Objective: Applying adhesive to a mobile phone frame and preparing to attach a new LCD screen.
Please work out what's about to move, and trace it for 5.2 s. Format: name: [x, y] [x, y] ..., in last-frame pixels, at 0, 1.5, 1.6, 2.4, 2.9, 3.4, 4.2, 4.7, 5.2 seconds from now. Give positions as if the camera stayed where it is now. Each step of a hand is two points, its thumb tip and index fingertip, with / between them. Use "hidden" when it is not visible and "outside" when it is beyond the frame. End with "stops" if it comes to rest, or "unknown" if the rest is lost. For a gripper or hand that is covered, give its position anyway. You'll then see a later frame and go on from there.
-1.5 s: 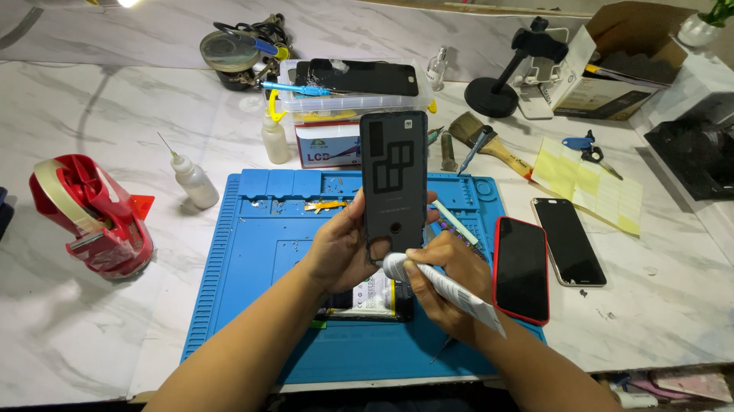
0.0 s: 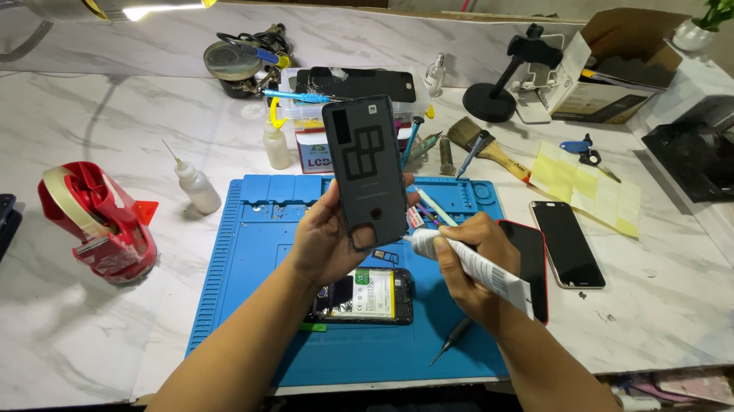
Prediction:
dark phone back cover: [366, 173] [364, 171] [358, 168] [420, 298] stops
white adhesive tube: [473, 267] [464, 268] [475, 260] [546, 202] [499, 198] [490, 206] stops
left hand: [334, 175]/[389, 169] [333, 177]/[387, 166] [328, 175]/[382, 161] [395, 233]/[407, 212] [350, 252]/[353, 246] [401, 219]/[403, 214] stops
right hand: [441, 234]/[439, 237] [432, 233]/[431, 236] [448, 226]/[450, 227] [539, 185]/[528, 175] [477, 201]/[482, 182] [462, 209]/[463, 192] stops

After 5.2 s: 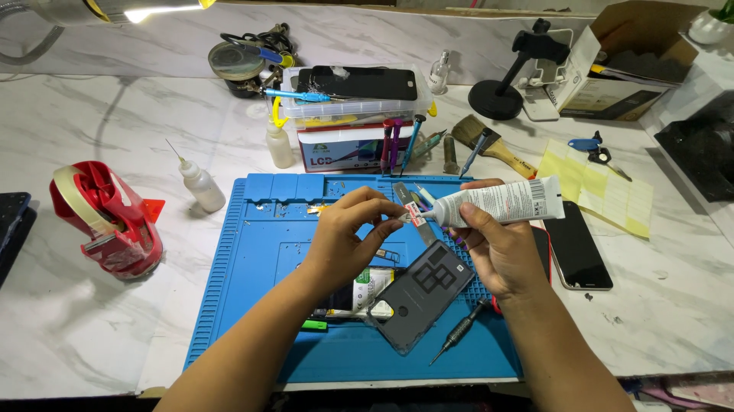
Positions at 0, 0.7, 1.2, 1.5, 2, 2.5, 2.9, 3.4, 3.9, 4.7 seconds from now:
white adhesive tube: [497, 204] [498, 203] [499, 204] [501, 206] [500, 205] [502, 206] [502, 205] [501, 205] [498, 203] [483, 215]
left hand: [401, 218]/[406, 213] [400, 217]/[405, 212] [402, 219]/[404, 214] [400, 218]/[402, 212] [399, 217]/[402, 210] [399, 217]/[403, 209] [398, 218]/[402, 211] [399, 218]/[403, 211] [403, 221]/[408, 217] [421, 240]/[399, 197]
right hand: [467, 204]/[469, 189] [467, 204]/[469, 189] [465, 207]/[470, 190] [468, 206]/[477, 189] [468, 205]/[476, 189] [469, 206]/[476, 189] [468, 205]/[476, 188] [468, 206]/[476, 190] [468, 208]/[471, 191] [443, 214]/[449, 203]

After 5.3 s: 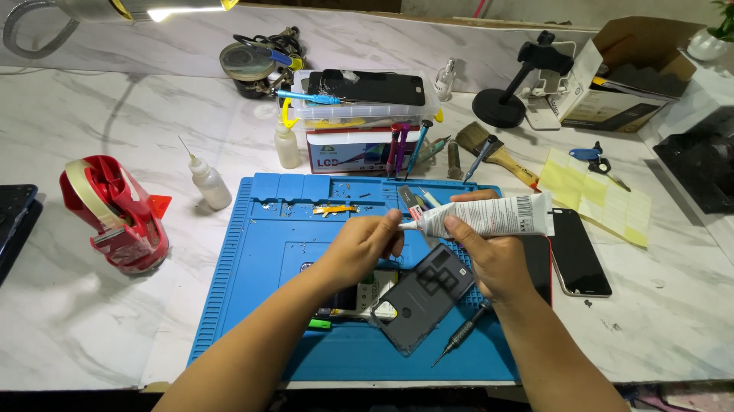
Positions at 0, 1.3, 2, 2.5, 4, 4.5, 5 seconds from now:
white adhesive tube: [485, 217] [473, 213] [472, 217] [471, 215] [439, 206] [424, 210] [409, 212]
left hand: [397, 209]/[401, 253] [403, 218]/[401, 212] [404, 227]/[406, 242] [399, 231]/[397, 219] outside outside [340, 358]/[342, 299]
right hand: [446, 218]/[456, 206] [440, 215]/[448, 202] [436, 217]/[446, 206] [436, 218]/[444, 206] [430, 214]/[435, 211] [470, 207]/[450, 203] [452, 208]/[444, 208]

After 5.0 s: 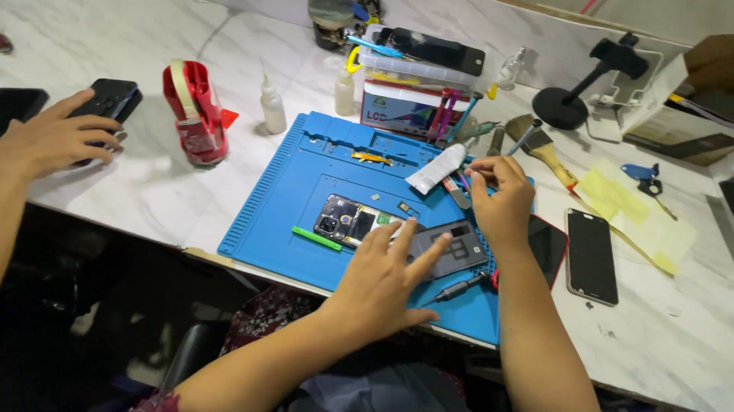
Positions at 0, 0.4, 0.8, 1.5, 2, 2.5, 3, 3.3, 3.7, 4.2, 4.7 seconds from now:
dark phone back cover: [444, 251] [445, 253] [427, 224] [389, 205] [367, 219] [364, 228] [367, 227] [367, 227] [367, 227] [377, 231] [379, 233]
opened phone body: [358, 223] [358, 223] [358, 223] [358, 223] [358, 223] [358, 231] [362, 230] [363, 230] [363, 229] [374, 232] [378, 233]
left hand: [343, 281]/[359, 231] [417, 291]/[440, 220] [403, 254]/[400, 173] [364, 181]/[381, 172] [305, 188]/[313, 173] [319, 212]/[326, 206] [327, 218]/[328, 215] [328, 221]/[328, 215] [329, 224]/[334, 211] [339, 238]/[341, 211] [342, 238]/[343, 210]
right hand: [480, 173]/[473, 171] [487, 167]/[484, 167] [481, 170]/[492, 151] [419, 205]/[407, 183] [379, 257]/[385, 206] [378, 267]/[383, 216] [378, 267]/[382, 218] [384, 259]/[383, 220] [384, 261]/[383, 223] [413, 266]/[408, 222] [418, 270]/[410, 229]

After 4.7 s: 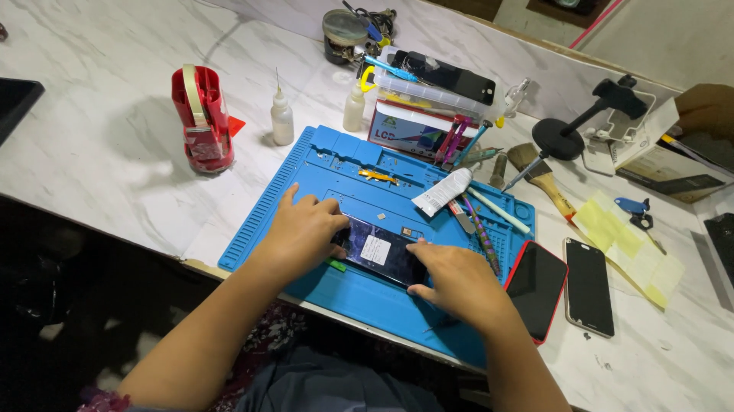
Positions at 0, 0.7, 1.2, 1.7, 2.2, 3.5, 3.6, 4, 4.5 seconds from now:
dark phone back cover: [378, 252] [378, 254] [410, 214] [406, 210] [405, 220] [417, 263] [416, 263] [422, 259] [412, 216]
opened phone body: [378, 253] [408, 270] [504, 229] [538, 180] [513, 158] [496, 213] [494, 211] [506, 203] [529, 139]
left hand: [340, 255]/[343, 227] [342, 259]/[348, 219] [380, 188]/[387, 162] [394, 181]/[382, 167] [408, 202]/[386, 183] [428, 242]/[405, 220] [427, 233]/[407, 221] [425, 212]/[406, 214] [386, 162]/[379, 170]
right hand: [417, 293]/[411, 250] [415, 273]/[437, 262] [438, 234]/[460, 266] [424, 248]/[444, 261] [426, 246]/[438, 268] [412, 260]/[432, 279] [411, 263]/[435, 280] [430, 251]/[434, 274] [439, 274]/[452, 273]

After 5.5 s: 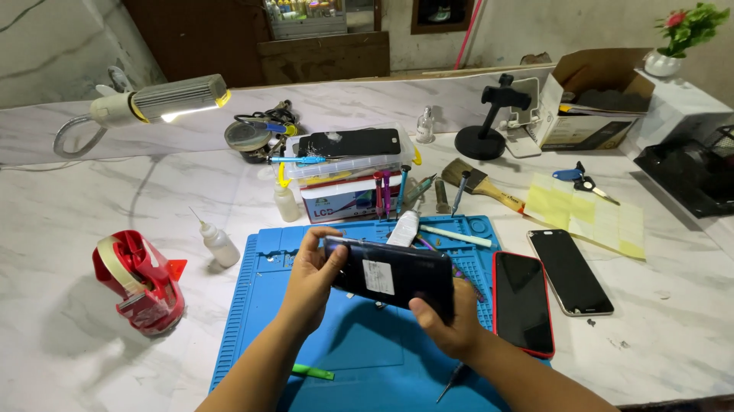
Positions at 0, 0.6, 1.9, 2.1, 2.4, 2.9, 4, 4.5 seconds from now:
dark phone back cover: [388, 278] [410, 303] [386, 336] [377, 329] [364, 307] [371, 311] [366, 310] [363, 309]
opened phone body: [388, 276] [411, 300] [386, 336] [377, 329] [366, 305] [373, 308] [368, 309] [365, 308]
left hand: [344, 250]/[347, 240] [391, 301]/[388, 299] [396, 348]/[389, 336] [384, 334]/[379, 324] [359, 294]/[353, 289] [351, 270]/[350, 266] [369, 288]/[362, 275] [349, 262]/[364, 259]
right hand: [410, 300]/[409, 301] [409, 313]/[428, 318] [404, 354]/[423, 352] [385, 346]/[415, 346] [379, 327]/[406, 333] [372, 334]/[405, 334] [376, 328]/[395, 343] [370, 336]/[403, 341]

